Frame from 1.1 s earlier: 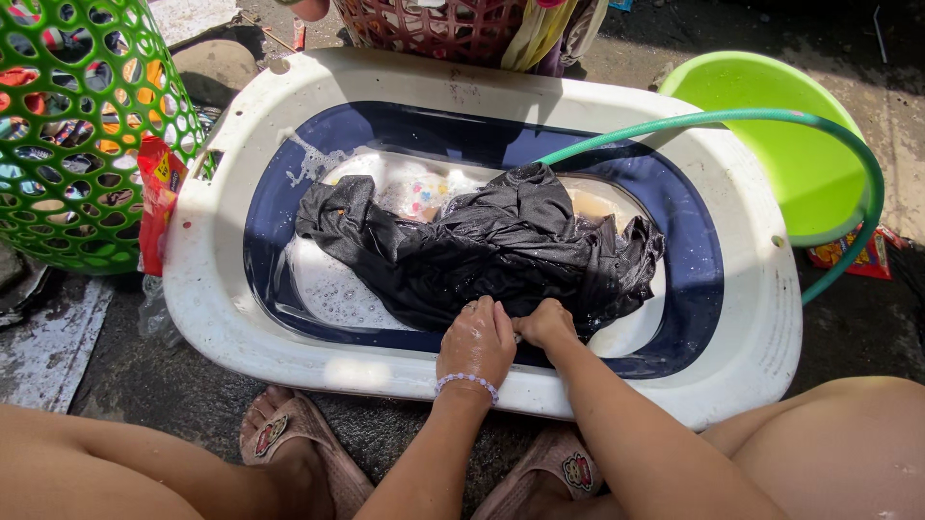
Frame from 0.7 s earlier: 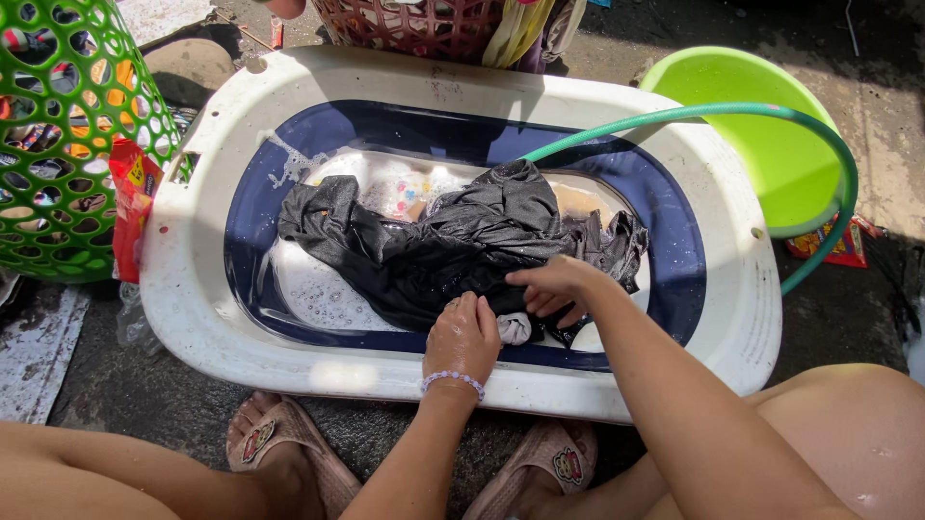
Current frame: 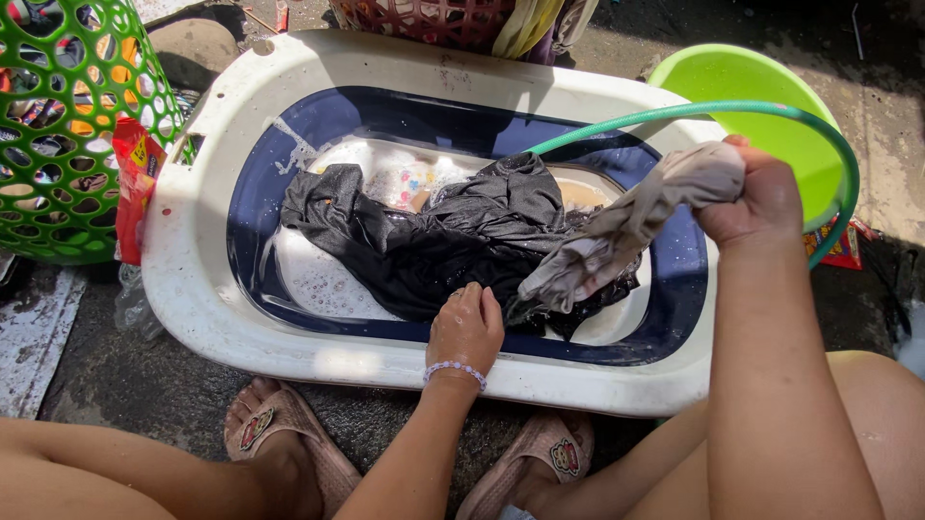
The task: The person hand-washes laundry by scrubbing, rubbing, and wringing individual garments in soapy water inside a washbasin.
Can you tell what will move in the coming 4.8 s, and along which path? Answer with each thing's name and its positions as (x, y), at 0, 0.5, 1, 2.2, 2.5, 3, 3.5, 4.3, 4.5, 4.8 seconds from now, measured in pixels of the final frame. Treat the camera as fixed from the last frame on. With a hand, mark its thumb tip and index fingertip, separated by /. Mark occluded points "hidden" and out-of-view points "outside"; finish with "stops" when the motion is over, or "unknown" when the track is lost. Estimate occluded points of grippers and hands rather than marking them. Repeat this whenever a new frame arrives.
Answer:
light grey underwear: (629, 224) (573, 187) (439, 239) (414, 250) (404, 244) (416, 262) (413, 278) (386, 240) (349, 249) (369, 279)
black garment: (448, 243) (495, 239) stops
left hand: (488, 291)/(481, 307) (491, 276)/(469, 228) (414, 217)/(431, 228) (415, 254)/(400, 252) (314, 240)/(274, 234) (369, 205)/(358, 203) (364, 196)/(366, 205) (230, 166)/(257, 186) (217, 206)/(204, 222) (292, 286)/(233, 249)
right hand: (714, 137)/(710, 122) (627, 125)/(606, 107) (504, 196)/(505, 194) (412, 235)/(395, 179) (515, 196)/(508, 193) (461, 236)/(462, 224) (453, 216)/(423, 212) (496, 174)/(435, 194) (399, 217)/(387, 229) (368, 316)/(378, 291)

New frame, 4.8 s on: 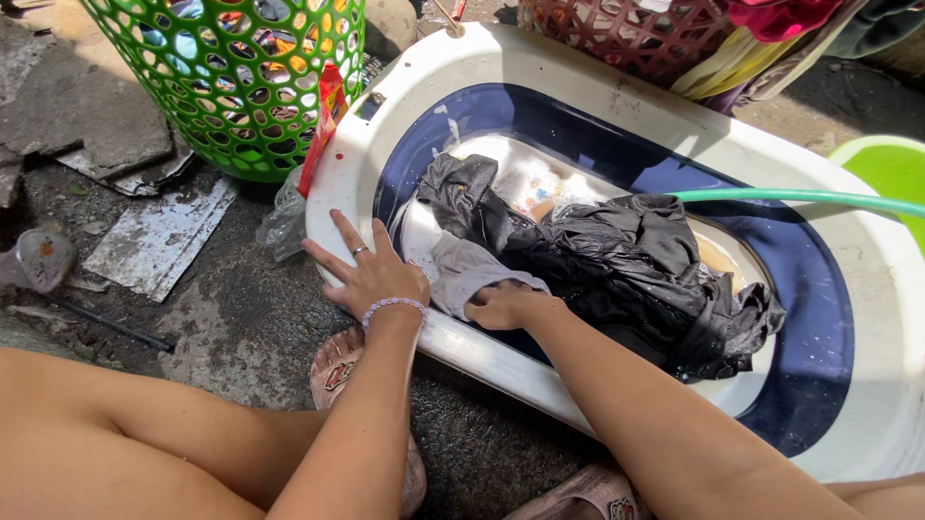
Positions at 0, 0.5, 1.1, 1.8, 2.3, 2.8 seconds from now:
light grey underwear: (470, 274) (539, 290) (538, 288) (451, 250) (489, 242) (605, 174)
left hand: (406, 265)/(363, 218) (403, 267)/(377, 247) (403, 264)/(378, 251) (400, 261)/(381, 252) (422, 262)/(397, 245) (515, 199)/(528, 194)
right hand: (464, 310)/(472, 287) (547, 307)/(569, 298) (487, 310)/(498, 305) (453, 270)/(452, 258) (504, 201)/(487, 203) (733, 88)/(667, 106)

